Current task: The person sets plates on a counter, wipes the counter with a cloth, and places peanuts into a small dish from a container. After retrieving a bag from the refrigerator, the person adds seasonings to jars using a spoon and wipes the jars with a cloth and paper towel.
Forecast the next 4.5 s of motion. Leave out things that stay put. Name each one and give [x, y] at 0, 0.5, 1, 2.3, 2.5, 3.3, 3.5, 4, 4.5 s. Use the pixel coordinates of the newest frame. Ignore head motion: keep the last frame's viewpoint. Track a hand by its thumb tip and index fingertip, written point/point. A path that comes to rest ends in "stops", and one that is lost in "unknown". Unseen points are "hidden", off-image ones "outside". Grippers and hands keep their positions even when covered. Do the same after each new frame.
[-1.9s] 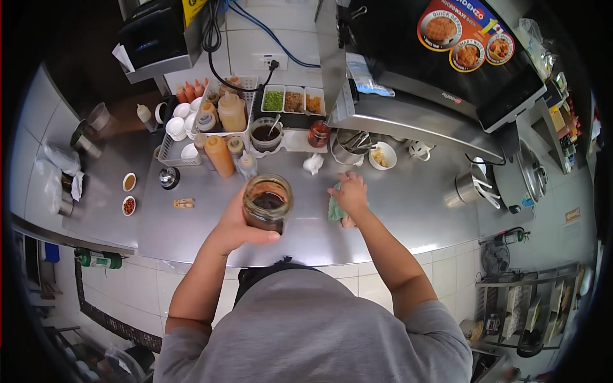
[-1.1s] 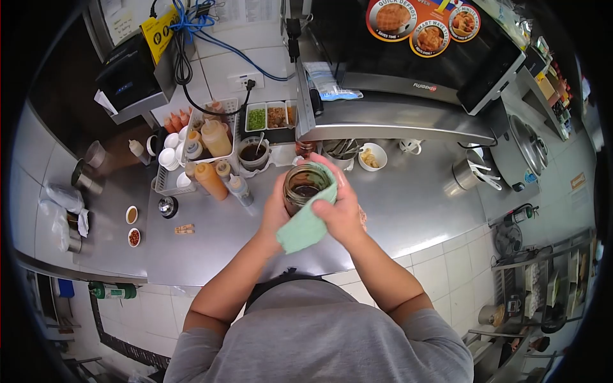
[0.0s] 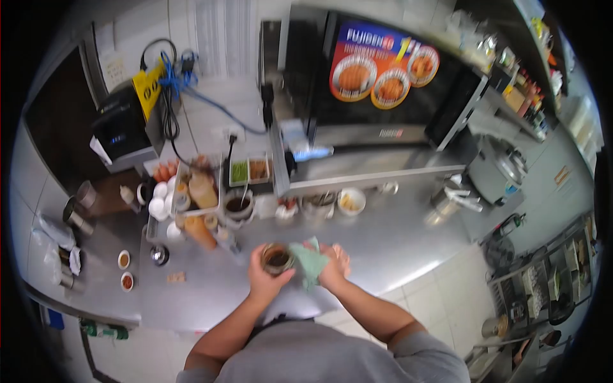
glass jar of dark sauce: [277, 259] [261, 274] [260, 272] [271, 247] [272, 248] [276, 239] [274, 243] [265, 273] [247, 273]
green cloth: [309, 261] [334, 255] stops
white paper towel: hidden hidden outside [285, 237] [283, 244] [290, 234] [290, 261] [284, 277] [288, 238]
left hand: [294, 271]/[266, 246] [274, 280]/[253, 264] [273, 281]/[253, 262] [291, 270]/[258, 221] [293, 269]/[257, 218] [283, 266]/[255, 212] [279, 272]/[260, 218] [285, 281]/[256, 251] [264, 283]/[235, 260]
right hand: [302, 252]/[305, 250] outside outside [275, 229]/[274, 213] [264, 267]/[270, 216] [270, 264]/[290, 209] [279, 253]/[282, 227] [267, 247]/[262, 255] [286, 233]/[285, 222]

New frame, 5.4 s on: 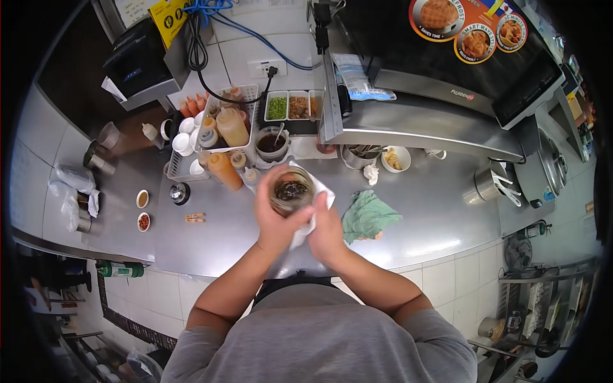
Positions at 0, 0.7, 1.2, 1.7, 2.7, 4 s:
glass jar of dark sauce: [290, 191] [278, 210] stops
white paper towel: [317, 204] [341, 174] [330, 114] hidden hidden [285, 122]
left hand: [314, 210]/[283, 168] [291, 221]/[268, 196] [287, 225]/[262, 200] stops
right hand: [324, 187]/[299, 183] [342, 177]/[344, 166] [332, 115]/[333, 109] [342, 109]/[342, 102] [277, 120]/[279, 122] [289, 125]/[286, 119]

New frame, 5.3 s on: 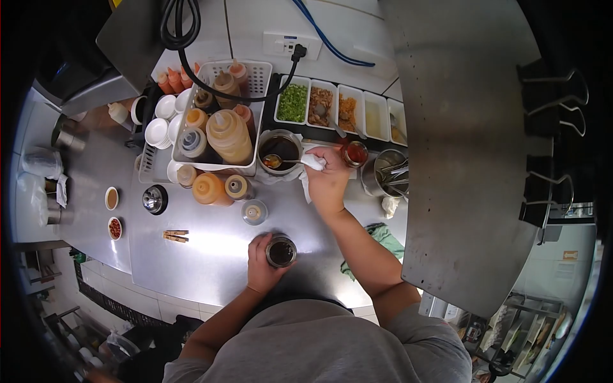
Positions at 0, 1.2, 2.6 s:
glass jar of dark sauce: [281, 252] [281, 251] [269, 236]
white paper towel: [311, 167] hidden [322, 236]
left hand: [291, 264]/[269, 235] [293, 264]/[268, 236] [278, 252]/[250, 231]
right hand: [305, 160]/[309, 154] [418, 184]/[426, 183] [332, 169]/[361, 160]

